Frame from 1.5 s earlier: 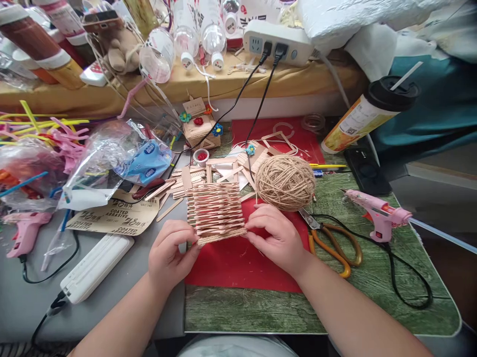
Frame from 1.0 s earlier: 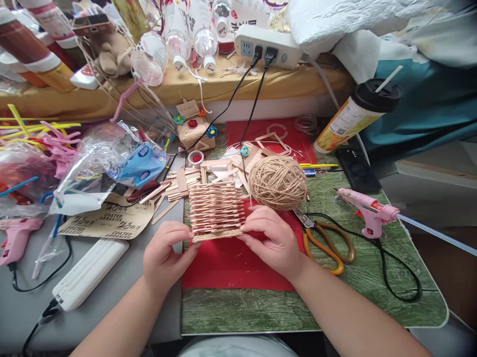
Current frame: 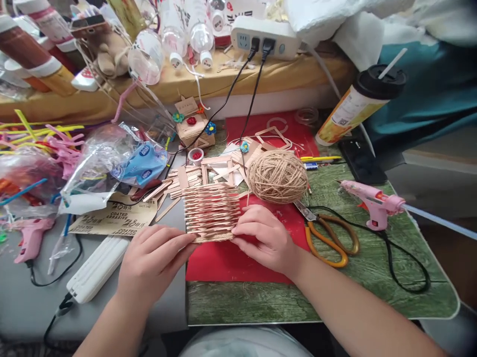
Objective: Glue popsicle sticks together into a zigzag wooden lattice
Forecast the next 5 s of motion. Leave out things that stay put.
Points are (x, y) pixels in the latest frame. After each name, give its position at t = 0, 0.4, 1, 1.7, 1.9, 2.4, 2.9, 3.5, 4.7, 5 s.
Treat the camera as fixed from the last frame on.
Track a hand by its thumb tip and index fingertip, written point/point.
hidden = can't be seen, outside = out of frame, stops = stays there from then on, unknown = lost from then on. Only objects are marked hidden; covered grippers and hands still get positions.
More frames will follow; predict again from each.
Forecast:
woven popsicle stick lattice: (212, 212) (207, 211) (212, 212) (213, 207) (216, 202) (217, 203) (211, 205) (205, 206) stops
left hand: (190, 243)/(193, 239) (188, 244)/(190, 242) (200, 244)/(199, 243) (203, 241)/(210, 242) (212, 237)/(215, 234) (207, 231)/(202, 226) (208, 232)/(204, 232) (208, 233)/(208, 233) (210, 236)/(212, 235) (213, 235)/(214, 233)
right hand: (235, 239)/(232, 235) (244, 226)/(239, 227) (249, 227)/(241, 227) (234, 233)/(230, 233) (239, 227)/(235, 228) (239, 227)/(233, 227) (236, 226)/(234, 226) (229, 230)/(232, 230) (232, 241)/(225, 241) (232, 239)/(226, 240)

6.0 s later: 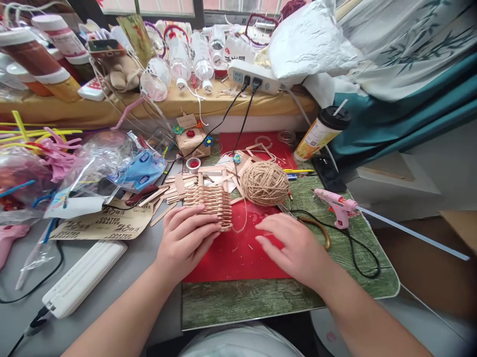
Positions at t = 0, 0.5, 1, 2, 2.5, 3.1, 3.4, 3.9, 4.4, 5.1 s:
woven popsicle stick lattice: (209, 206) (206, 211) (205, 212) (206, 211) (206, 211) (205, 211) stops
orange-handled scissors: (309, 224) (299, 229) (319, 286) (247, 289) (246, 283) (243, 288) (244, 282) (242, 284) (243, 281) (305, 247)
right hand: (263, 236)/(258, 231) (313, 245)/(307, 230) (303, 296)/(297, 279) (252, 291)/(236, 291) (242, 276)/(238, 289) (242, 288)/(232, 290) (233, 285)/(234, 285) (226, 283)/(235, 285) (227, 283)/(237, 287) (316, 257)/(310, 243)

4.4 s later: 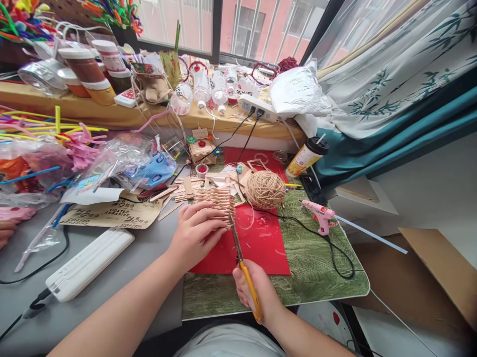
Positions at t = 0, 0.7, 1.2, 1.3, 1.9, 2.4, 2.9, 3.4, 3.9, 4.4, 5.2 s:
woven popsicle stick lattice: (215, 206) (214, 207) (218, 207) (218, 207) (218, 207) (215, 214) (216, 213) stops
orange-handled scissors: (244, 268) (295, 248) stops
left hand: (221, 227)/(224, 227) (220, 227)/(224, 226) (225, 228)/(230, 226) (225, 228)/(230, 226) (223, 231)/(222, 226) (220, 236)/(224, 227) (219, 234)/(225, 228) (212, 233)/(214, 230) (213, 239)/(215, 235) stops
right hand: (233, 266)/(237, 277) (304, 257)/(299, 245) (235, 232)/(234, 225) (231, 230)/(232, 227) (234, 228)/(234, 228) (236, 230)/(236, 231) (239, 226)/(237, 230) (243, 227)/(242, 230) (245, 232)/(244, 232) (236, 255)/(234, 251) (242, 261)/(237, 251)

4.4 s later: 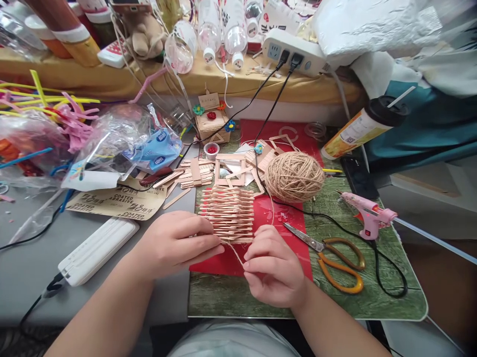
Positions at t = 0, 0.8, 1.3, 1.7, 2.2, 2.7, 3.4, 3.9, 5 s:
pink hot glue gun with long glue stick: (370, 212) (370, 212) (370, 211) (389, 209) (320, 239) (294, 240) (286, 246) (288, 245) (291, 242)
right hand: (248, 270)/(245, 270) (255, 278)/(249, 268) (373, 235)/(395, 235) (368, 215)/(366, 213) (318, 255)/(296, 240) (292, 253)/(280, 240) (281, 258)/(270, 255) (278, 256)/(287, 266) (282, 254)/(275, 258)

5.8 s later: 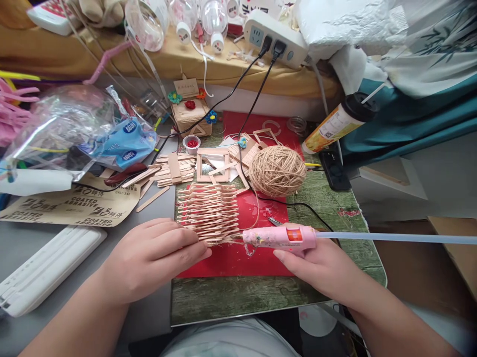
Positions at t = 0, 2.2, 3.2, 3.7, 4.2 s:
pink hot glue gun with long glue stick: (283, 237) (342, 195) stops
right hand: (274, 253)/(263, 248) (322, 224)/(324, 223) (244, 226)/(247, 234) stops

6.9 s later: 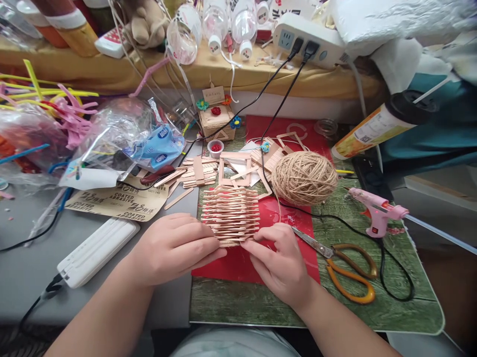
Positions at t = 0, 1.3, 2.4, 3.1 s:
woven popsicle stick lattice: (230, 215) (231, 214) (240, 217) (241, 215)
left hand: (219, 249)/(221, 247) (218, 247)/(224, 244) (228, 248)/(233, 244) (228, 245)/(227, 240)
right hand: (257, 247)/(243, 243) (263, 238)/(264, 243) (248, 252)/(245, 253) (243, 254)/(243, 249)

